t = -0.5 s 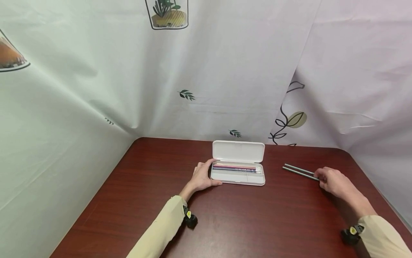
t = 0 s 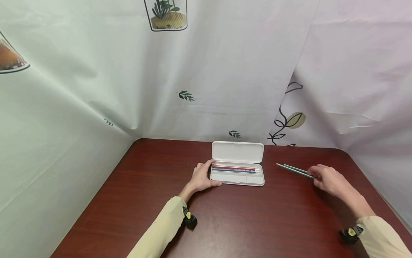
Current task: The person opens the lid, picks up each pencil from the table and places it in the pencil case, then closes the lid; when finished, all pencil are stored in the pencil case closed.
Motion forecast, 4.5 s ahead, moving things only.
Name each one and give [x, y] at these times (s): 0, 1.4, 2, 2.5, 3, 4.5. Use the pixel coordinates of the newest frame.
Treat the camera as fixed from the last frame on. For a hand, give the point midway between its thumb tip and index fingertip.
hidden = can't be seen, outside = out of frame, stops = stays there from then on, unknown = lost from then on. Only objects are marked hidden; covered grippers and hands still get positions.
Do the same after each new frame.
green pencil: [303, 173] [263, 167] [240, 164] [236, 164] [236, 165] hidden
right hand: [313, 180] [272, 171] [253, 169] [245, 168] [242, 168] [324, 178]

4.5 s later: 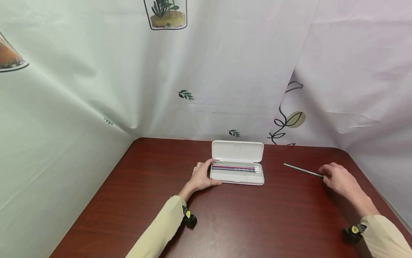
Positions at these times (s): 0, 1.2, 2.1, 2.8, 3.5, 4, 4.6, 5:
green pencil: [311, 173] [310, 172] [308, 172] [294, 168] [276, 165] [259, 164] [241, 163] [236, 163]
right hand: [323, 178] [325, 180] [323, 180] [310, 176] [291, 171] [274, 169] [258, 167] [252, 167]

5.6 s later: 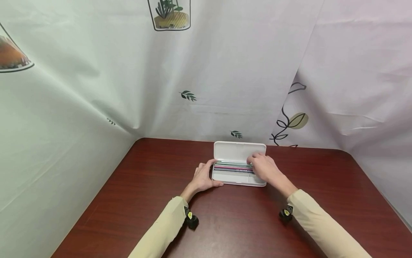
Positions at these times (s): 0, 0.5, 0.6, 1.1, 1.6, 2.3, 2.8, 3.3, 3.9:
left hand: [218, 173] [218, 173] [218, 174] [218, 174] [218, 173] [218, 173] [217, 173] [216, 174] [213, 159]
right hand: [251, 166] [250, 166] [250, 166] [265, 155] [266, 145] [258, 145] [259, 149] [260, 155] [261, 162]

